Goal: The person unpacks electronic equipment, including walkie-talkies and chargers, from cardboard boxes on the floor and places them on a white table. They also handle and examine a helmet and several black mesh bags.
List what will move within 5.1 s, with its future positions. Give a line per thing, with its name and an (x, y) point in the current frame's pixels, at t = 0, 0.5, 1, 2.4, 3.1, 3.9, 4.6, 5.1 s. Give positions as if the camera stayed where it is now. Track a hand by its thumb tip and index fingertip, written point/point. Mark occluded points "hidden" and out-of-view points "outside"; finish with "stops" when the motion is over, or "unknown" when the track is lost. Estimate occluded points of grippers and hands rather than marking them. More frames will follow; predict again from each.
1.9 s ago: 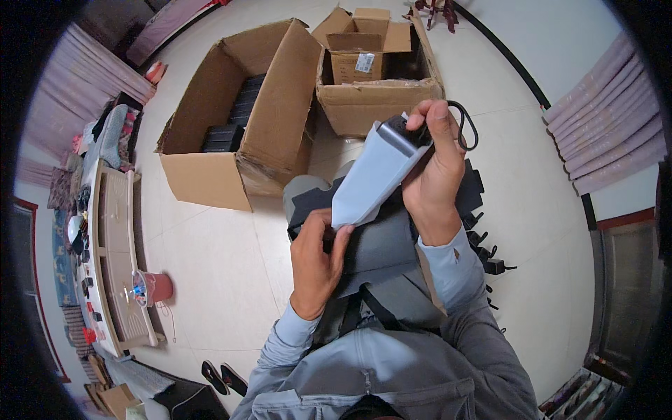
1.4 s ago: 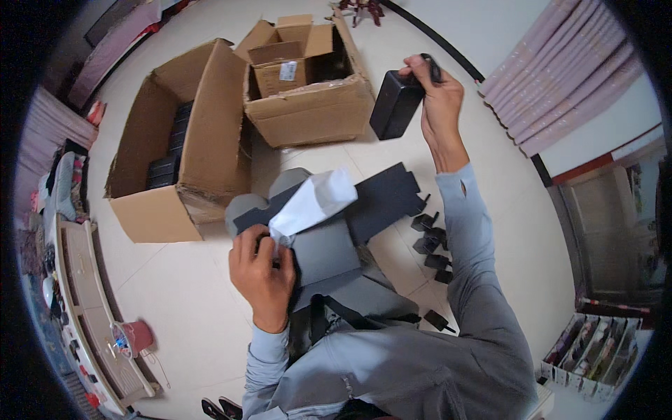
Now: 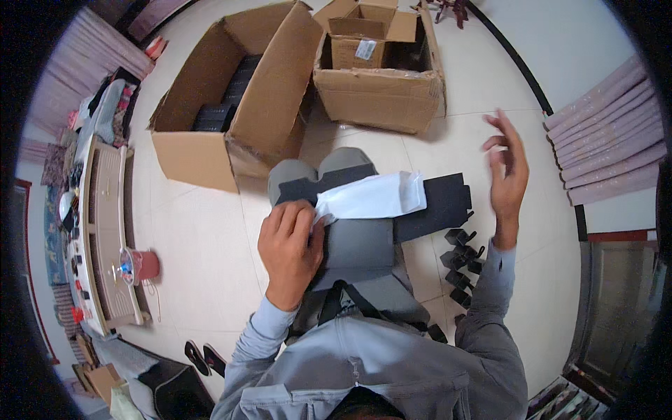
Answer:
white protective bag: (371, 196) (408, 169) (318, 224) hidden hidden hidden hidden hidden
black product box with flaps: (352, 223) (352, 223) (352, 223) (346, 229) (359, 236) (359, 241) (356, 247) (353, 252)
flat black cardboard insert: (357, 243) (350, 244) (242, 225) (342, 235) hidden hidden hidden hidden
left hand: (314, 223)/(309, 214) (342, 270)/(333, 204) (295, 270)/(263, 191) (318, 242)/(261, 199) (332, 249)/(295, 212) (344, 241)/(340, 221) (366, 265)/(351, 223) (374, 261)/(351, 209)
right hand: (484, 147)/(498, 113) (438, 180)/(427, 167) (338, 248)/(325, 241) (384, 247)/(372, 234) (395, 251)/(405, 210) (434, 283)/(459, 188) (366, 263)/(344, 240) (367, 269)/(356, 250)

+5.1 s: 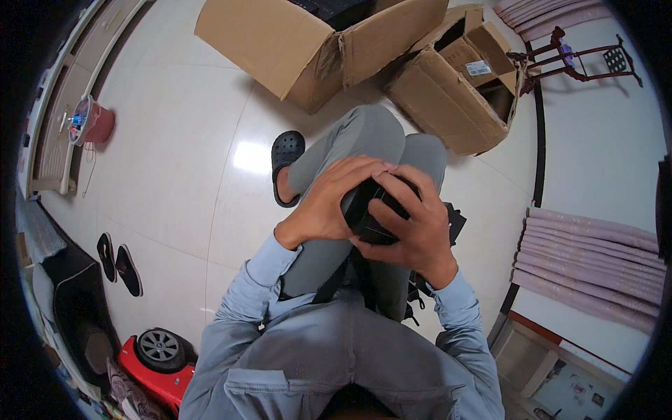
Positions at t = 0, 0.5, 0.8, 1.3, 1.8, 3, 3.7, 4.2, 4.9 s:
black product box with flaps: (373, 210) (368, 202) (384, 140) (402, 68) (439, 137) (452, 99) (444, 89) (438, 82) (450, 76)
printed dark gray box sleeve: hidden hidden hidden (390, 131) (390, 131) outside outside outside outside
left hand: (372, 228)/(388, 167) (364, 225)/(371, 165) (326, 179)/(309, 72) (369, 36)/(366, 10) (362, 119)/(348, 121) (394, 29)/outside outside (358, 1)/outside (365, 4)/outside
right hand: (367, 233)/(378, 209) (347, 241)/(348, 190) (410, 191)/(461, 75) (422, 112)/(441, 58) (450, 148)/(459, 126) (436, 152)/(475, 117) unknown

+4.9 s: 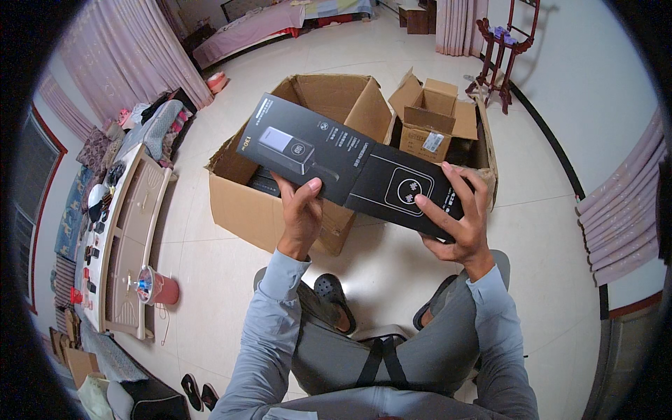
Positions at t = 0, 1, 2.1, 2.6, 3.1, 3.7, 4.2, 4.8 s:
printed dark gray box sleeve: (304, 148) (315, 151) (399, 204) (378, 187) (304, 179) (301, 147) stops
worn cardboard carton with smaller carton inside: (441, 136) (441, 136) (441, 136) (441, 136) (441, 136) (441, 136) (403, 165) (516, 184)
left hand: (311, 179)/(291, 148) (330, 188)/(321, 160) (349, 175)/(364, 150) (304, 178)/(310, 162) (306, 223)/(290, 217) (311, 232)/(292, 225) (328, 222)/(326, 222) (469, 253)/(465, 248)
right hand: (429, 230)/(420, 200) (429, 227)/(422, 204) (414, 250)/(454, 165) (411, 196)/(413, 164) (331, 192)/(322, 178) (353, 185)/(350, 178) (441, 242)/(456, 232) (561, 251)/(563, 245)

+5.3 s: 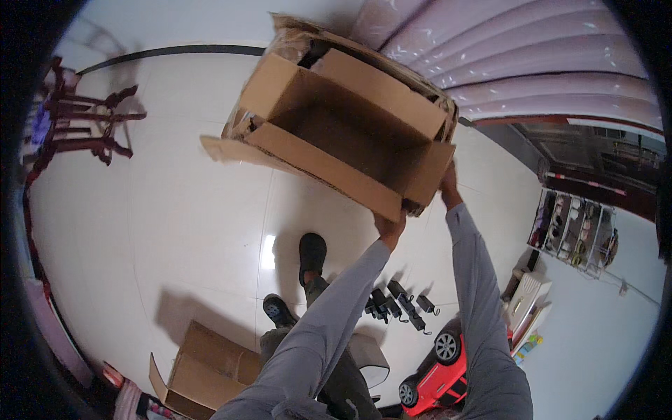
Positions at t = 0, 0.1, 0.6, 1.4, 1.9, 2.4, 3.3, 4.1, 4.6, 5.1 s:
worn cardboard carton with smaller carton inside: (344, 128) (355, 135) (377, 138) (176, 33) stops
large open cardboard carton: (208, 370) (208, 370) (208, 370) (275, 340) (270, 330) (181, 276) (148, 144) (153, 125) stops
row of four dark product boxes: (262, 397) (262, 397) (262, 397) (262, 397) (262, 397) (262, 397) (262, 397) (262, 397) (123, 111) (126, 91)
left hand: (399, 209)/(382, 194) (404, 222)/(385, 201) (244, 282)/(236, 276) (346, 376)/(346, 374) (324, 385)/(318, 383) (198, 348)/(198, 347) (87, 176)/(89, 178) (98, 127)/(96, 121) (116, 121)/(114, 131) (114, 105)/(112, 110)
right hand: (435, 156)/(440, 152) (420, 191)/(422, 190) (460, 208)/(459, 202) (225, 324)/(205, 316) (224, 289)/(223, 278) (147, 217)/(149, 207) (144, 118)/(151, 116) (102, 95)/(106, 84) (116, 104)/(130, 94) (126, 85)/(139, 71)

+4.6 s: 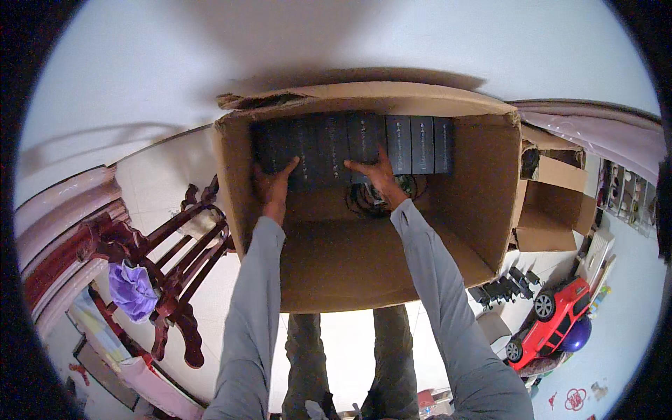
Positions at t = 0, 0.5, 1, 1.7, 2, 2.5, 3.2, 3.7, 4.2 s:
row of four dark product boxes: (318, 150) (388, 155) (411, 151) (411, 151) (411, 151) (411, 151) (411, 151) (420, 151) (417, 151)
left hand: (294, 163)/(262, 161) (362, 188)/(326, 170) (320, 176)/(297, 168) (264, 168)/(282, 156) (268, 180)/(281, 167) (282, 167)/(288, 158) (326, 170)/(310, 159) (395, 169)/(367, 157) (404, 170)/(378, 153)
right hand: (345, 163)/(367, 140) (426, 174)/(446, 148) (379, 208)/(374, 180) (340, 157)/(330, 154) (342, 178)/(338, 175) (321, 170)/(329, 155) (348, 179)/(350, 166) (448, 163)/(481, 159) (425, 160)/(469, 162)

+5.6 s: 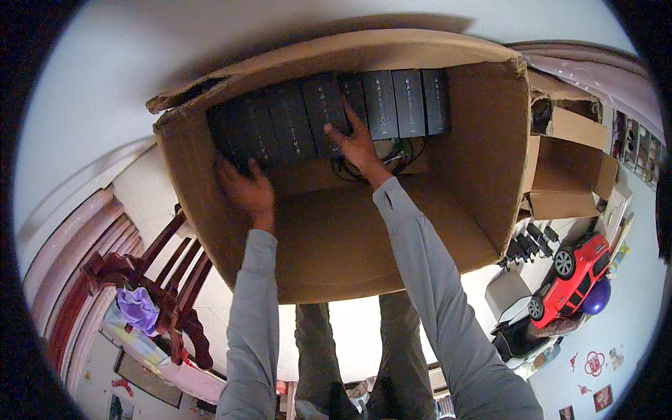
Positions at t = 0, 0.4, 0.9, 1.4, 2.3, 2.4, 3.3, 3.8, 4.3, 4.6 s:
row of four dark product boxes: (281, 124) (275, 125) (277, 108) (277, 108) (277, 108) (277, 108) hidden hidden hidden hidden
left hand: (258, 157)/(227, 152) (309, 157)/(315, 121) (435, 249)/(427, 211) outside outside outside (539, 251)/(527, 250) (516, 243)/(514, 246) (519, 248)/(516, 251) (517, 250)/(514, 251)
right hand: (322, 137)/(344, 102) (348, 130)/(352, 122) (461, 139)/(439, 130) (527, 405)/(527, 399) outside outside/(505, 419) (544, 273)/(544, 267) (538, 247)/(532, 241) (532, 247)/(526, 239) (530, 250)/(526, 242)

